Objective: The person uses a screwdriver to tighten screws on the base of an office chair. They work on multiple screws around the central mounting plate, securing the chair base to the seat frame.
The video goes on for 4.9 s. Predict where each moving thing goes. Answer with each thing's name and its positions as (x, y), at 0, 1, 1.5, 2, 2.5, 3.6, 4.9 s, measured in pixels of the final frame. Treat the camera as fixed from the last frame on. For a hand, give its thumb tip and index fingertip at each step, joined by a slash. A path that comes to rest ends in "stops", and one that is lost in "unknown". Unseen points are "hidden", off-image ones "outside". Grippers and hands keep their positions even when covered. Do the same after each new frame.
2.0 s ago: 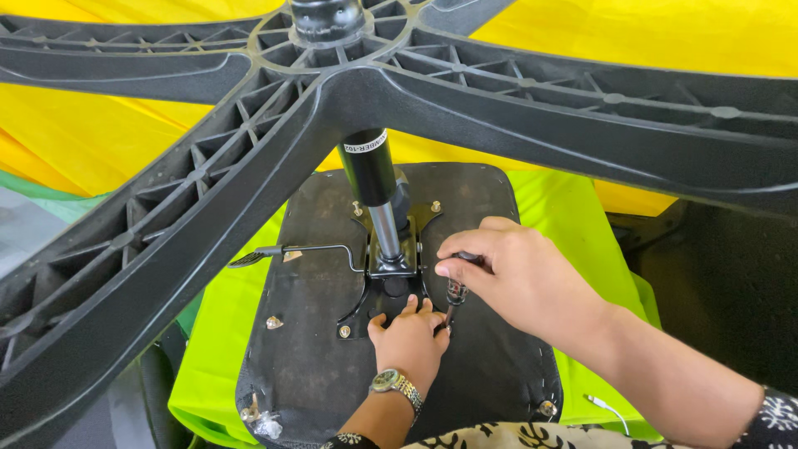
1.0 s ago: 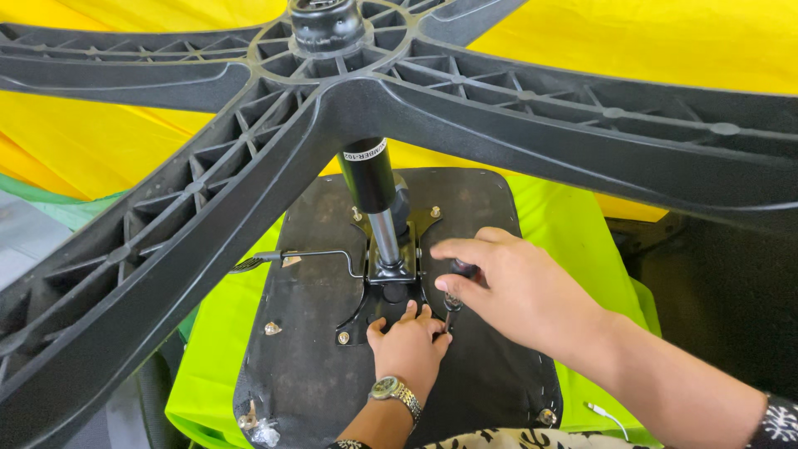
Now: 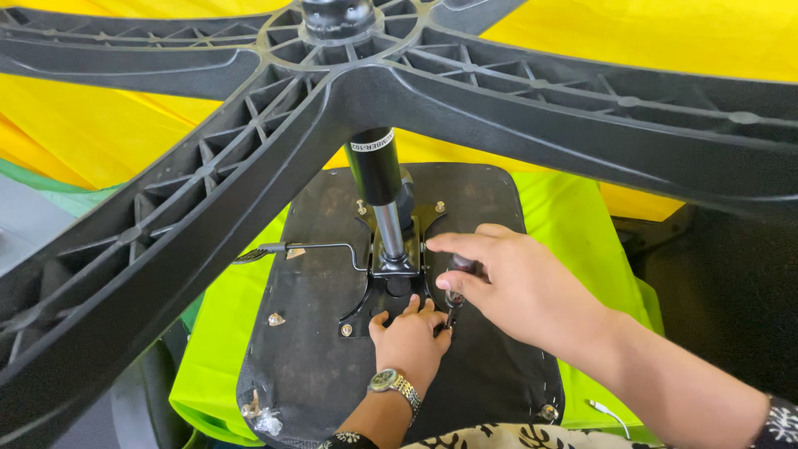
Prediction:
right hand: (440, 283)/(429, 242) (446, 270)/(435, 224) (447, 285)/(451, 275) (451, 294)/(466, 274) (456, 295)/(454, 272) (452, 299)/(447, 273) (443, 306)/(431, 263)

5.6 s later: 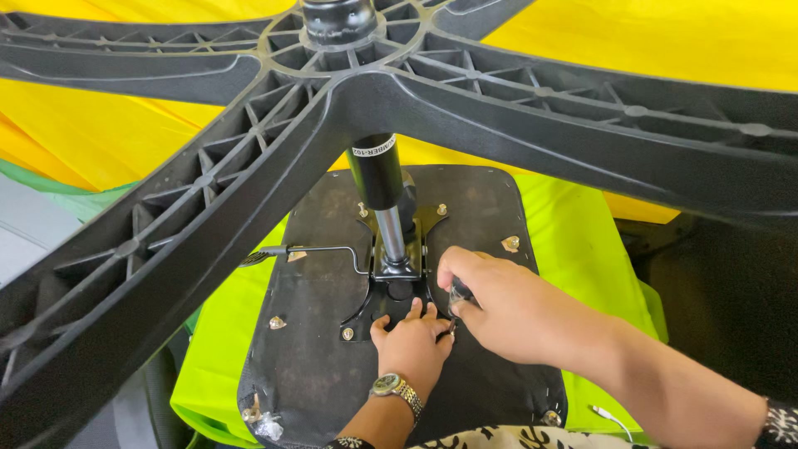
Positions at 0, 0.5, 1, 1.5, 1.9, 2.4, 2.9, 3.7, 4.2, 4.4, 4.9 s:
black-handled screwdriver: (459, 298) (465, 288) (461, 293) (455, 292) (455, 295) (460, 290) (460, 292) (464, 291) (471, 285) (470, 282) (472, 288)
right hand: (458, 306)/(446, 280) (446, 293)/(474, 264) (435, 288)/(438, 256) (448, 281)/(426, 243) (433, 284)/(436, 276) (443, 289)/(451, 270) (449, 280)/(454, 260) (448, 281)/(453, 274) (461, 284)/(457, 241) (459, 293)/(457, 248) (464, 278)/(476, 262)

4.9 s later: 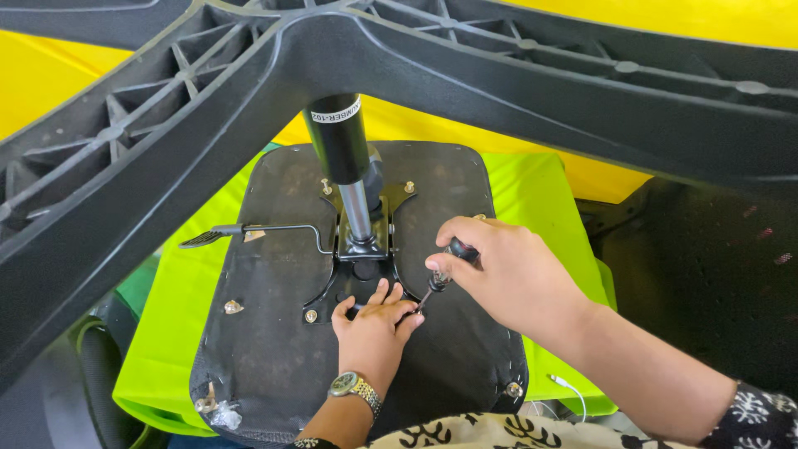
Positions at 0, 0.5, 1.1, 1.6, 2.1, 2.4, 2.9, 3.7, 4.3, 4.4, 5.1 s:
black-handled screwdriver: (441, 276) (444, 270) (440, 273) (436, 277) (438, 279) (435, 272) (435, 274) (429, 273) (420, 276) (422, 281) (434, 282)
right hand: (433, 265)/(445, 248) (442, 268)/(436, 220) (438, 270)/(430, 227) (437, 261)/(430, 242) (433, 268)/(430, 254) (427, 283)/(431, 253) (429, 271)/(417, 235) (413, 278)/(420, 255) (414, 272)/(396, 239) (412, 265)/(392, 242) (430, 290)/(429, 266)

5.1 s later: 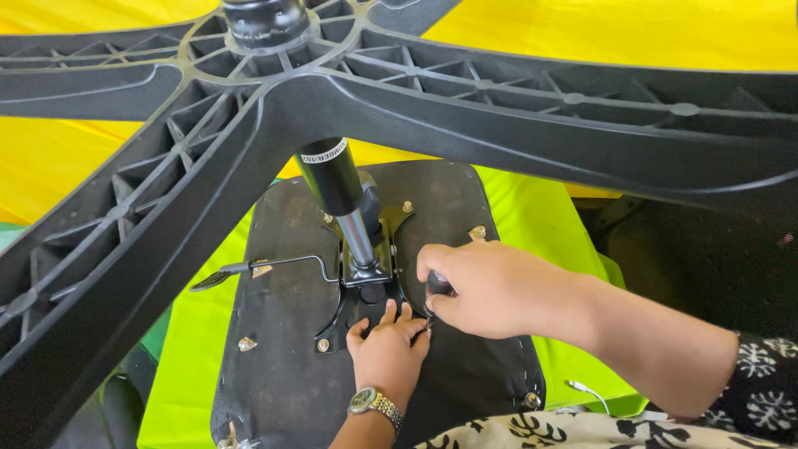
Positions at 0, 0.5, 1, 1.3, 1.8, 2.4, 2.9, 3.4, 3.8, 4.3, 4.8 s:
right hand: (431, 303)/(429, 280) (414, 293)/(425, 272) (422, 298)/(402, 268) (419, 298)/(407, 274) (434, 296)/(411, 286) (416, 278)/(428, 269) (411, 296)/(429, 262) (414, 300)/(428, 277) (419, 292)/(412, 271) (421, 285)/(412, 279) (422, 289)/(404, 260)

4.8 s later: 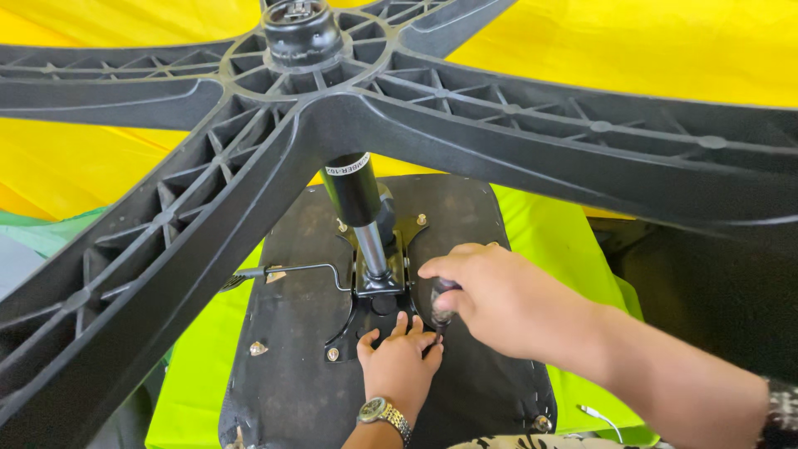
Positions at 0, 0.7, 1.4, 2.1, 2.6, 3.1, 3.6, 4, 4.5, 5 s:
right hand: (438, 300)/(421, 270) (432, 297)/(405, 261) (416, 289)/(411, 267) (436, 295)/(435, 276) (440, 290)/(430, 279) (436, 295)/(433, 267) (434, 288)/(436, 273) (450, 288)/(428, 256) (433, 284)/(422, 261) (430, 277)/(475, 277)

